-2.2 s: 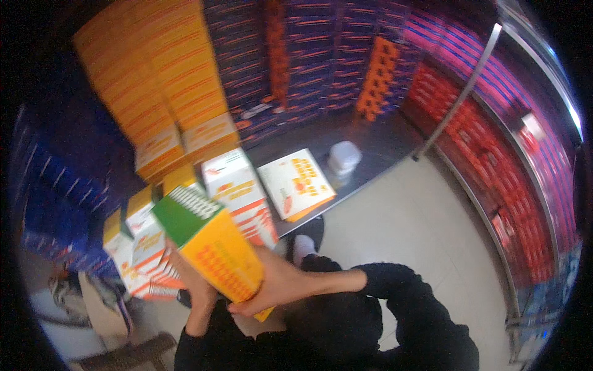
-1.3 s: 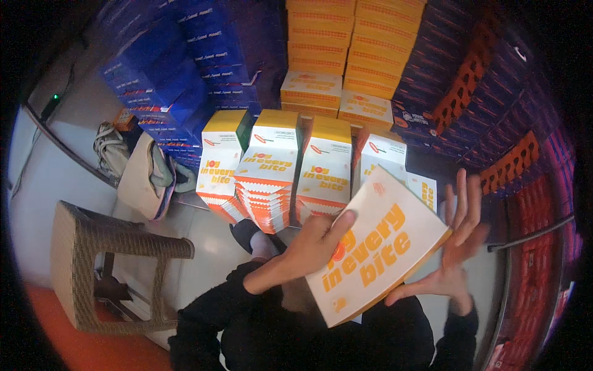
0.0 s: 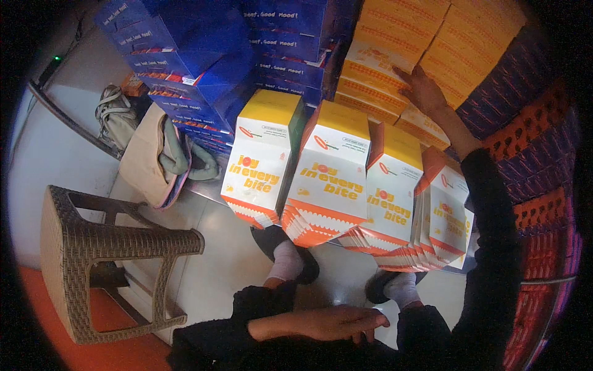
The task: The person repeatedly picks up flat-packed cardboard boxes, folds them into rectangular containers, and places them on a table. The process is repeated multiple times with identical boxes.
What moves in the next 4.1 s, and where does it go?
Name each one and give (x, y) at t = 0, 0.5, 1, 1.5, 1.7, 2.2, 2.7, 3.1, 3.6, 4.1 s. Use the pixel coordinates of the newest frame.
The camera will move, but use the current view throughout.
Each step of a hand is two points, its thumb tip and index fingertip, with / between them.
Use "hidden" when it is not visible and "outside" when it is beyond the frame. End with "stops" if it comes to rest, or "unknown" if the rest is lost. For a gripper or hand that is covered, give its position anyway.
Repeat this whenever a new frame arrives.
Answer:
yellow and white cardboard box: (378, 67) (402, 76) (391, 71) (383, 69) stops
yellow and white cardboard box: (466, 239) (466, 239) (466, 239) (466, 239) (466, 239) (453, 282) (451, 312) (409, 309) (403, 319) (408, 300)
left hand: (379, 318)/(383, 326) (390, 333)/(387, 330) (385, 344)/(388, 327) (378, 344)/(371, 335) (387, 333)/(373, 333) (415, 327)/(432, 303) (430, 336)/(452, 263) (411, 338)/(406, 295) (396, 321)/(383, 311) (393, 282)/(402, 234)
right hand: (401, 89)/(396, 64) (481, 200)/(484, 179) (409, 106)/(404, 78) (433, 111)/(436, 81) (468, 185)/(479, 158) (461, 300)/(465, 281) (514, 290)/(499, 268) (472, 287)/(471, 260) (442, 302)/(457, 270) (467, 290)/(487, 254)

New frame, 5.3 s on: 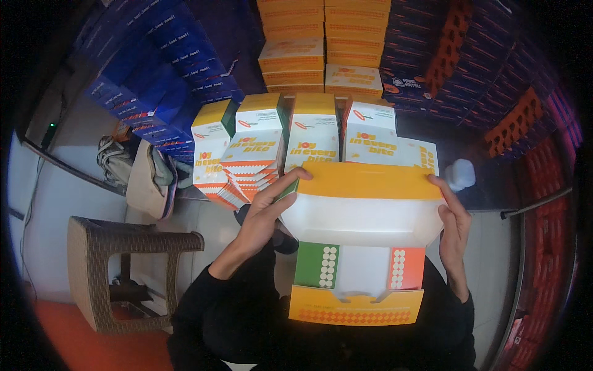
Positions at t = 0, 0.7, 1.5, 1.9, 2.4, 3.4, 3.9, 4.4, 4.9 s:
yellow and white cardboard box: (359, 239) (375, 175) (380, 221) (376, 232) (377, 233) (340, 191) (329, 195) (345, 179) (360, 182)
left hand: (292, 197)/(307, 177) (336, 207)/(297, 149) (329, 197)/(314, 163) (303, 195)/(312, 177) (339, 231)/(342, 195) (363, 231)/(327, 127) (339, 211)/(318, 124) (364, 193)/(327, 125) (345, 178)/(331, 130)
right hand: (442, 211)/(429, 181) (382, 201)/(458, 147) (411, 185)/(427, 167) (424, 205)/(426, 187) (425, 202)/(425, 197) (352, 231)/(382, 151) (339, 244)/(369, 154) (321, 254)/(359, 157) (336, 259)/(358, 187)

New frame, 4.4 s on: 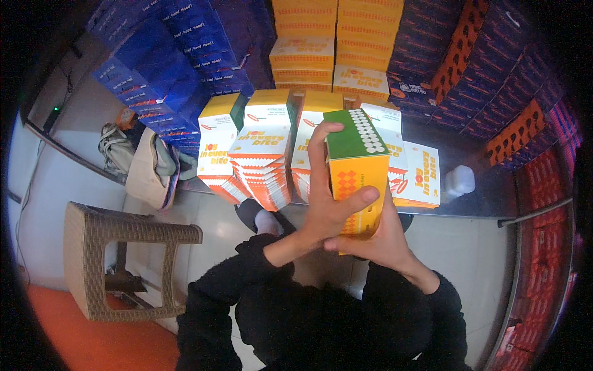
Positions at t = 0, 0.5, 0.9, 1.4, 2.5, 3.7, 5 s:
yellow and white cardboard box: (358, 176) (370, 181) (366, 227) (386, 193) (349, 71) (301, 40) (301, 40)
yellow and white cardboard box: (421, 173) (421, 173) (421, 173) (421, 173) (421, 173) (421, 173) (396, 230)
left hand: (375, 191)/(339, 124) (356, 176)/(342, 131) (323, 197)/(357, 157) (342, 160)/(351, 174) (318, 195)/(353, 230) (327, 265)/(324, 275) (365, 260)/(361, 176)
right hand: (328, 251)/(368, 158) (341, 257)/(364, 188) (342, 292)/(341, 241) (350, 272)/(363, 222) (427, 103)/(411, 53) (363, 43)/(354, 19) (447, 178)/(421, 172)

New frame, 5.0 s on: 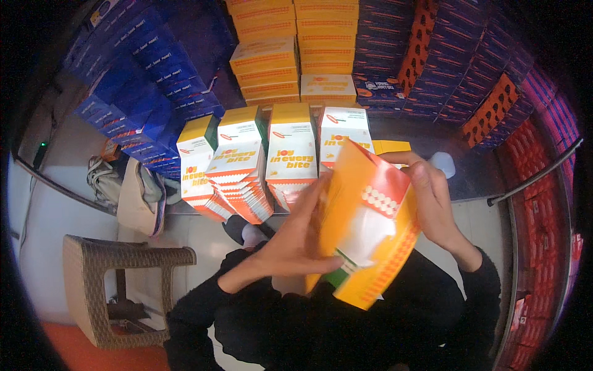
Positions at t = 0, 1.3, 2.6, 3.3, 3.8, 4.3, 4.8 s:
yellow and white cardboard box: (367, 223) (342, 258) (329, 234) (333, 217) (331, 189) (353, 204) (359, 221)
left hand: (340, 256)/(327, 178) (305, 266)/(326, 256) (225, 199)/(217, 176) (286, 215)/(250, 164) (314, 218)/(288, 186) (303, 211)/(287, 175) (312, 212)/(299, 178)
right hand: (410, 165)/(385, 164) (379, 219)/(369, 184) (392, 216)/(375, 169) (395, 207)/(392, 164) (357, 211)/(398, 149) (396, 192)/(402, 166) (385, 191)/(397, 170)

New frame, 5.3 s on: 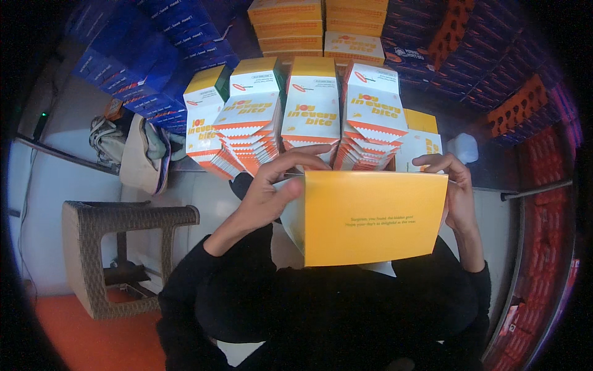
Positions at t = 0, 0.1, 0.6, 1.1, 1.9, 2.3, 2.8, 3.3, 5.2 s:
yellow and white cardboard box: (371, 218) (372, 219) (362, 203) (340, 160) (330, 143) (369, 147) (334, 155) (354, 158) outside
left hand: (312, 188)/(326, 171) (322, 200)/(328, 176) (335, 177)/(332, 157) (353, 181)/(320, 92) (322, 151)/(310, 80) (310, 128)/(327, 124) (264, 122)/(301, 140) (309, 137)/(327, 151) (337, 207)/(356, 223)
right hand: (426, 180)/(427, 175) (425, 180)/(427, 179) (375, 241)/(361, 180) (345, 210)/(379, 113) (317, 217)/(359, 110) (346, 240)/(354, 162) (322, 259)/(324, 187) (348, 242)/(411, 118) (305, 12)/outside

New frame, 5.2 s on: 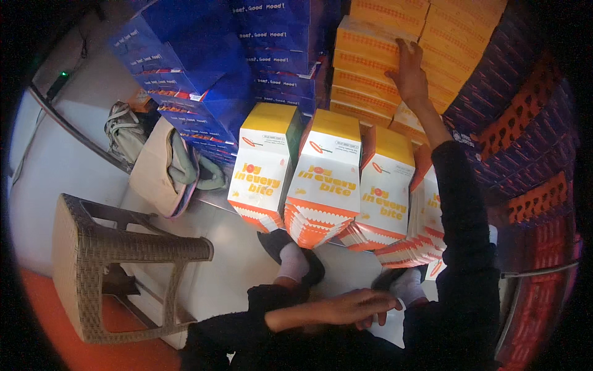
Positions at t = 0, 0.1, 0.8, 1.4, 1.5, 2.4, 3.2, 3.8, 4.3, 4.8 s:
yellow and white cardboard box: (372, 41) (372, 41) (386, 43) stops
yellow and white cardboard box: (435, 269) (435, 269) (435, 269) (461, 268) (467, 271) (442, 331) (417, 339) (443, 339) (427, 339) (433, 347)
left hand: (392, 300)/(397, 310) (392, 302)/(397, 311) (396, 303)/(390, 313) (403, 316)/(402, 312) (405, 318)/(406, 311) (419, 319)/(411, 293) (394, 308)/(388, 307) (404, 272)/(386, 218) (378, 268)/(372, 215) (361, 286)/(380, 258)
right hand: (389, 71)/(398, 40) (392, 71)/(400, 40) (439, 82)/(451, 48) (448, 279)/(451, 259) (455, 279)/(456, 261) (485, 286)/(470, 268) (445, 301)/(457, 265) (469, 274)/(491, 239) (465, 299)/(481, 261) (471, 309)/(486, 268)

